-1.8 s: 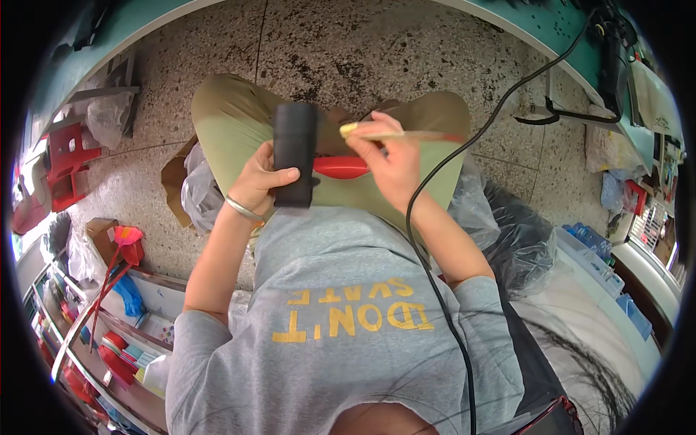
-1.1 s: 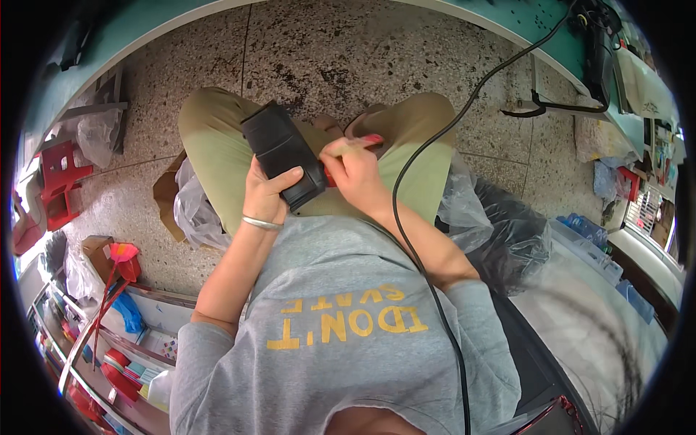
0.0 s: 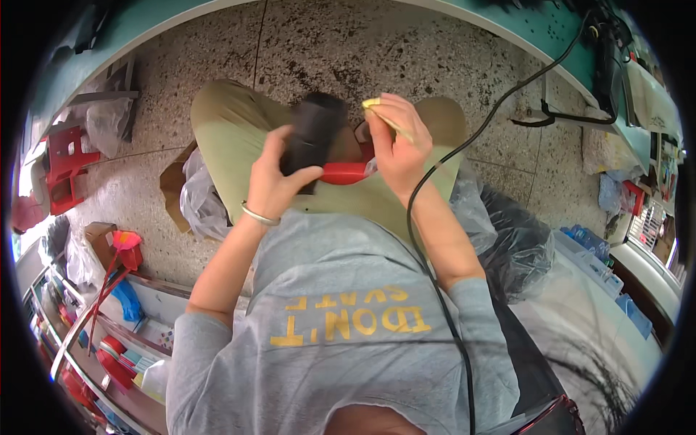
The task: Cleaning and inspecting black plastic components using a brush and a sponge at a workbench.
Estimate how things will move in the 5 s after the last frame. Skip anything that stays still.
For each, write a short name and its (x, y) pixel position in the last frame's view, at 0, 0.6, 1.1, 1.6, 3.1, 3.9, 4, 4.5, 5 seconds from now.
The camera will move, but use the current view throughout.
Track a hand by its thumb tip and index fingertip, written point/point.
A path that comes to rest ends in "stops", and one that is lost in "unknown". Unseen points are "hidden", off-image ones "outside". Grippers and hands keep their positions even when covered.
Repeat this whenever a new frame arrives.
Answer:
thin trimming blade with red end: (394, 125) (353, 147) (336, 123) (360, 138) (387, 98) (572, 66) (463, 78) (377, 147) (387, 126)
black plastic duct: (312, 141) (318, 177) (322, 176) (326, 195) hidden hidden hidden hidden hidden
black plastic duct: hidden hidden hidden hidden hidden (423, 34) (333, 99) (300, 172) (304, 179)
left hand: (309, 164)/(290, 127) (317, 172)/(294, 135) (318, 171)/(296, 136) (338, 194)/(345, 162) (185, 199)/(173, 187) (222, 153)/(221, 118) (280, 141)/(274, 66) (295, 154)/(299, 142) (302, 155)/(303, 146)
right hand: (370, 113)/(375, 109) (319, 155)/(318, 148) (325, 136)/(326, 134) (304, 139)/(306, 135) (357, 98)/(361, 92) (486, 56)/(485, 49) (393, 115)/(395, 110) (338, 138)/(340, 129) (336, 136)/(333, 128)

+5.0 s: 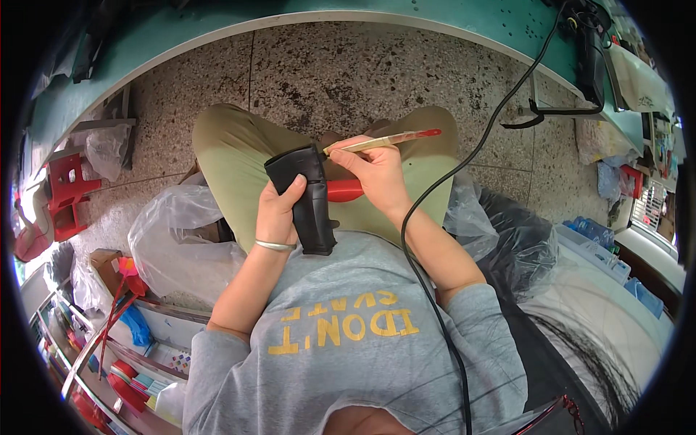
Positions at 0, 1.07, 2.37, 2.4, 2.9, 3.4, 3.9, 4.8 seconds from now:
thin trimming blade with red end: (383, 141) (371, 142) (382, 167) (383, 163) (407, 153) (347, 166) (349, 156) (397, 158)
black plastic duct: (306, 198) (320, 194) (287, 174) (288, 174) (300, 173) (320, 204) (323, 205) (306, 204)
left hand: (302, 176)/(303, 166) (326, 183)/(308, 185) (308, 197)/(296, 166) (309, 197)/(297, 166) (309, 195)/(296, 162) (316, 195)/(294, 165) (319, 200)/(303, 181) (306, 170)/(304, 162)
right hand: (334, 155)/(330, 148) (335, 172)/(333, 167) (344, 172)/(341, 171) (343, 174)/(339, 172) (371, 139)/(373, 135) (319, 178)/(317, 173) (326, 165)/(326, 166) (341, 158)/(344, 152)

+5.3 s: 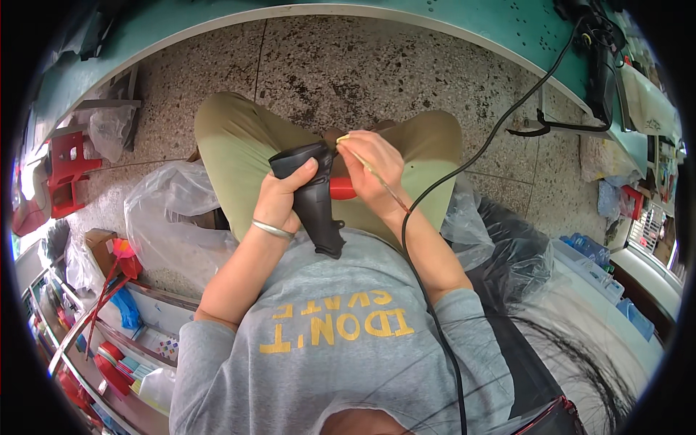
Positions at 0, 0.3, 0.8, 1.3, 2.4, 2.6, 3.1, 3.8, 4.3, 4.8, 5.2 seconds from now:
thin trimming blade with red end: (375, 176) (453, 138) (497, 157) (559, 77) (431, 117) (416, 124) (386, 124) (426, 108) (365, 126) (373, 96) (341, 145)
black plastic duct: (312, 200) (302, 206) (239, 213) (221, 218) hidden hidden hidden hidden hidden (164, 192) hidden
black plastic duct: hidden hidden hidden hidden (326, 164) (296, 172) (295, 182) (290, 185) (313, 178) (303, 195) (300, 195)
left hand: (316, 162)/(314, 155) (304, 166)/(303, 158) (240, 182)/(238, 163) (217, 193)/(208, 190) (333, 161)/(334, 132) (294, 150)/(297, 141) (295, 158)/(298, 150) (268, 141)/(287, 148) (320, 170)/(302, 172) (308, 181)/(291, 184) (307, 180)/(293, 180)
right hand: (341, 148)/(345, 143) (407, 118)/(407, 116) (450, 148)/(457, 138) (525, 71)/(512, 63) (333, 142)/(332, 139) (359, 124)/(359, 116) (328, 138)/(327, 131) (375, 100)/(377, 93) (325, 155)/(322, 151) (348, 106)/(352, 104) (305, 167)/(303, 161)

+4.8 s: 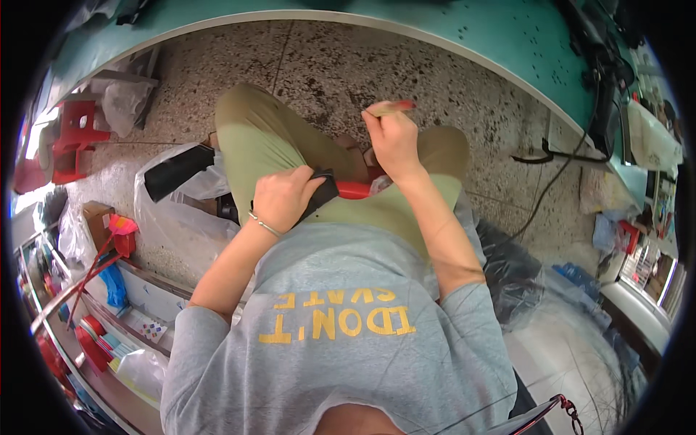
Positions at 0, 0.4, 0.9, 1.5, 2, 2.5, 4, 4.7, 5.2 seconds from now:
thin trimming blade with red end: (391, 108) (358, 150) (371, 138) (419, 131) (388, 160) (405, 131) (354, 156) (401, 122) (364, 130)
black plastic duct: (313, 194) (311, 192) (318, 191) (294, 191) (298, 164) (304, 163) (324, 191) (329, 185) (330, 186)
left hand: (320, 181)/(303, 182) (320, 180)/(306, 178) (326, 180)/(315, 176) (297, 210)/(298, 173) (312, 195)/(308, 159) (321, 194)/(318, 161) (325, 186)/(300, 148) (316, 187)/(293, 153) (322, 187)/(305, 146)
right hand: (367, 114)/(371, 112) (320, 167)/(320, 160) (334, 166)/(331, 163) (372, 135)/(371, 134) (344, 171)/(341, 168) (375, 137)/(377, 137) (317, 171)/(318, 166) (351, 125)/(352, 123) (323, 162)/(322, 160)

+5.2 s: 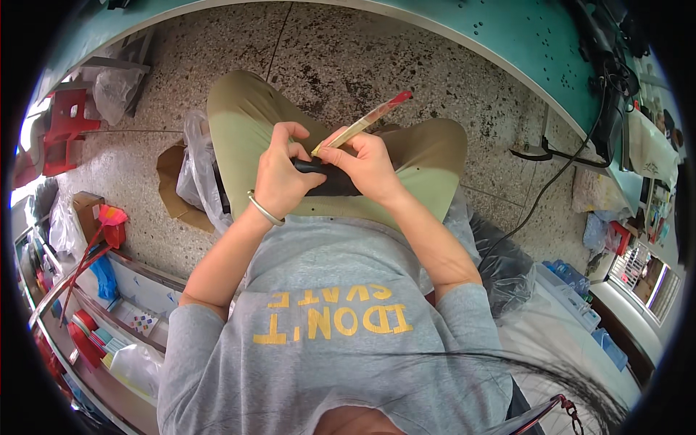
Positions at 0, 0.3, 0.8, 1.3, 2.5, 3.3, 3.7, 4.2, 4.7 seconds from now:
thin trimming blade with red end: (365, 122) (410, 104) (380, 155) (385, 146) (378, 146) (466, 107) (544, 113) (376, 103) (377, 162)
black plastic duct: (328, 179) (330, 171) (327, 161) (335, 155) (324, 219) (227, 181) (242, 167) hidden hidden
black plastic duct: hidden hidden hidden hidden hidden hidden hidden (223, 128) (302, 136)
left hand: (320, 180)/(303, 137) (314, 169)/(290, 135) (316, 184)/(291, 149) (306, 188)/(304, 187) (314, 187)/(302, 165) (223, 175)/(224, 173) (240, 174)/(239, 156) (216, 145)/(217, 129) (302, 146)/(305, 115)
right hand: (322, 154)/(321, 152) (376, 106)/(378, 105) (340, 181)/(340, 178) (341, 172)/(342, 170) (326, 171)/(324, 170) (431, 101)/(427, 99) (518, 103)/(515, 99) (325, 151)/(320, 136) (347, 201)/(346, 197)

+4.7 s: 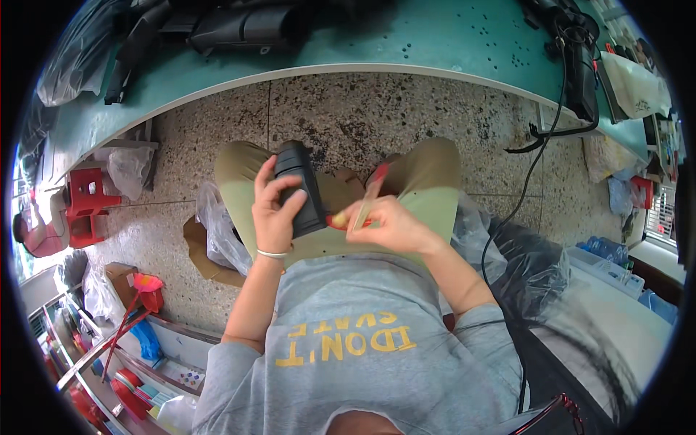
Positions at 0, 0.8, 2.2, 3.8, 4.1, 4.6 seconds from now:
thin trimming blade with red end: (370, 196) (370, 188) (383, 169) (442, 143) (374, 203) (387, 182)
black plastic duct: (299, 188) (305, 225) (311, 223) (334, 245) (300, 206) (301, 200)
left hand: (301, 197)/(297, 170) (305, 206)/(302, 195) (310, 202)/(307, 192) (329, 262)/(330, 223) (316, 228)/(308, 203) (323, 222)/(308, 195)
right hand: (350, 237)/(349, 233) (343, 190)/(343, 183) (337, 186)/(334, 182) (399, 148)/(399, 145) (340, 210)/(340, 207) (346, 203)/(344, 204)

